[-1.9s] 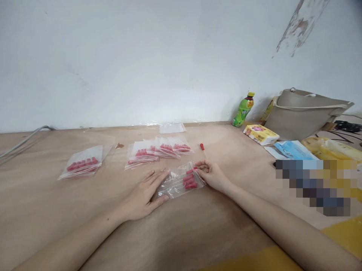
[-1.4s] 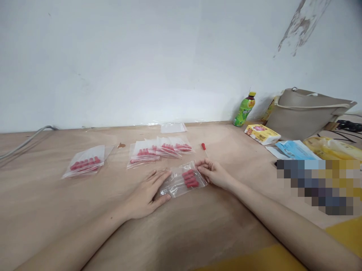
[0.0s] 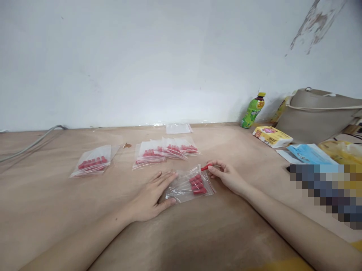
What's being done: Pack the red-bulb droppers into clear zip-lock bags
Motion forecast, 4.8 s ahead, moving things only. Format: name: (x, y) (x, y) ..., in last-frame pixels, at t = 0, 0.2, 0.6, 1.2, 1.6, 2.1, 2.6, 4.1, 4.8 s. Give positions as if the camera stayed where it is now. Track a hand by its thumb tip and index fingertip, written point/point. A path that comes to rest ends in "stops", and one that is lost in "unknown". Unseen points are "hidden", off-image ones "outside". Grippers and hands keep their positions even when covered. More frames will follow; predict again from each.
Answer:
red-bulb dropper: (204, 169) (204, 169) (201, 169) (191, 172) hidden hidden hidden hidden hidden
clear zip-lock bag of droppers: (190, 184) (190, 184) (190, 182) (189, 182) (189, 185) (214, 179) (211, 160) (192, 151) (190, 152)
clear zip-lock bag of droppers: (187, 146) (187, 146) (187, 146) (187, 146) (187, 146) (187, 147) (171, 149) (165, 149) (165, 149)
right hand: (208, 166)/(209, 166) (206, 172)/(204, 170) (204, 171)/(199, 172) (195, 169)/(196, 170) (198, 167)/(199, 164) (222, 170)/(220, 169) (221, 156)/(222, 154) (204, 158)/(203, 158) (193, 158)/(194, 161)

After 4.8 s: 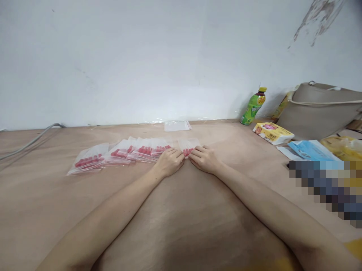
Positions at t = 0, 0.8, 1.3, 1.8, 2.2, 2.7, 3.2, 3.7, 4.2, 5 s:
clear zip-lock bag of droppers: (188, 149) (194, 150) (205, 146) (223, 146) (223, 146) (223, 146) (223, 146) (223, 146) (223, 146) hidden
clear zip-lock bag of droppers: (162, 147) (162, 147) (164, 148) (183, 152) (185, 151) (187, 151) (186, 150) (186, 151) (187, 151) (215, 144)
left hand: (184, 156)/(182, 160) (185, 160)/(184, 152) (164, 156)/(168, 150) (186, 160)/(188, 157) (177, 161)/(177, 163) (177, 159)/(177, 161) (192, 158)/(190, 161) (190, 157)/(189, 159) (174, 160)/(173, 161) (162, 158)/(161, 155)
right hand: (191, 156)/(192, 158) (206, 158)/(205, 155) (213, 155)/(204, 150) (202, 161)/(200, 155) (198, 158)/(200, 160) (198, 158)/(201, 161) (195, 158)/(198, 161) (196, 158)/(198, 160) (198, 156)/(199, 159) (231, 149)/(227, 149)

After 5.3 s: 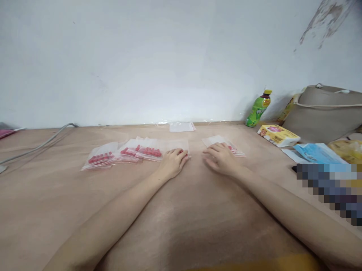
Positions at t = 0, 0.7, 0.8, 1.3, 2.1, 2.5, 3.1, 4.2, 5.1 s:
clear zip-lock bag of droppers: (179, 150) (181, 150) (181, 150) (181, 149) (182, 149) (183, 150) (199, 144) (211, 145) (211, 145)
clear zip-lock bag of droppers: (151, 149) (151, 149) (151, 149) (151, 149) (151, 149) (151, 149) (150, 149) (180, 150) (180, 150)
left hand: (188, 158)/(188, 152) (179, 163)/(181, 156) (179, 164)/(181, 157) (191, 158)/(190, 159) (179, 157)/(179, 160) (172, 156)/(170, 162) (166, 162)/(163, 151) (176, 163)/(180, 157) (186, 159)/(188, 158)
right hand: (206, 157)/(204, 154) (194, 156)/(195, 159) (195, 156)/(195, 159) (194, 157)/(195, 159) (197, 155)/(199, 158) (198, 155)/(199, 157) (213, 147)/(208, 149) (192, 158)/(191, 159) (193, 155)/(194, 158)

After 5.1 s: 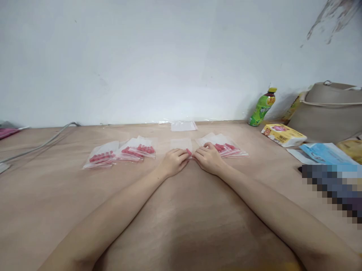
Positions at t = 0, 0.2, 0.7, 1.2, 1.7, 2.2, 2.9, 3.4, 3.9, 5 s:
clear zip-lock bag of droppers: (182, 149) (181, 149) (181, 149) (181, 149) (183, 149) (183, 151) (220, 146) stops
clear zip-lock bag of droppers: (145, 147) (145, 147) (145, 147) (145, 147) (145, 147) (145, 147) (148, 149) (174, 150) stops
left hand: (188, 159)/(190, 157) (188, 158)/(188, 159) (189, 158)/(188, 160) (190, 156)/(187, 160) (174, 157)/(174, 160) (171, 157)/(171, 162) (167, 159)/(161, 151) (176, 164)/(179, 153) (169, 159)/(171, 162) (183, 160)/(181, 163)
right hand: (195, 155)/(195, 158) (194, 155)/(196, 159) (193, 157)/(194, 158) (194, 156)/(195, 158) (198, 155)/(197, 157) (195, 159)/(194, 156) (240, 152)/(234, 152) (189, 161)/(188, 156) (190, 159)/(189, 159) (186, 159)/(187, 162)

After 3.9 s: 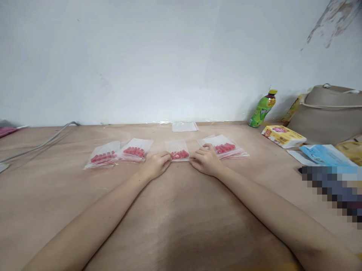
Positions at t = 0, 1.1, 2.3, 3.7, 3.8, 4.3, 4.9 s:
clear zip-lock bag of droppers: (178, 151) (178, 152) (181, 153) (232, 144) stops
clear zip-lock bag of droppers: (136, 148) (136, 148) (136, 148) (181, 155) stops
left hand: (171, 160)/(172, 162) (185, 160)/(183, 163) (169, 164)/(170, 163) (178, 167)/(179, 158) (178, 164)/(179, 157) (175, 160)/(177, 159) (181, 166)/(181, 165)
right hand: (191, 159)/(191, 160) (188, 160)/(189, 162) (190, 160)/(188, 162) (190, 172)/(188, 163) (190, 166)/(188, 162) (192, 160)/(192, 163) (193, 160)/(194, 163)

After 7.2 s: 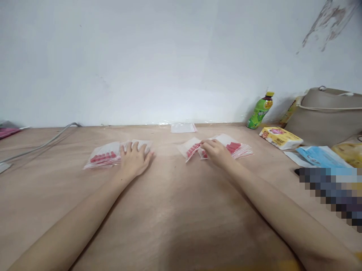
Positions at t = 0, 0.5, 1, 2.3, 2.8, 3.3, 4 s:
clear zip-lock bag of droppers: (191, 149) (220, 147) stops
clear zip-lock bag of droppers: (137, 150) (153, 152) (178, 153) (178, 151) (179, 151) (178, 151) (192, 147)
left hand: (153, 153)/(147, 146) (167, 159)/(162, 155) (174, 163)/(179, 156) (186, 161)/(185, 163) (181, 159)/(179, 161) (168, 158)/(166, 161) (157, 153)/(145, 147)
right hand: (207, 148)/(202, 151) (233, 152)/(226, 147) (193, 159)/(190, 158) (189, 159)/(192, 163) (192, 158)/(192, 160) (190, 158)/(192, 160) (209, 149)/(204, 151)

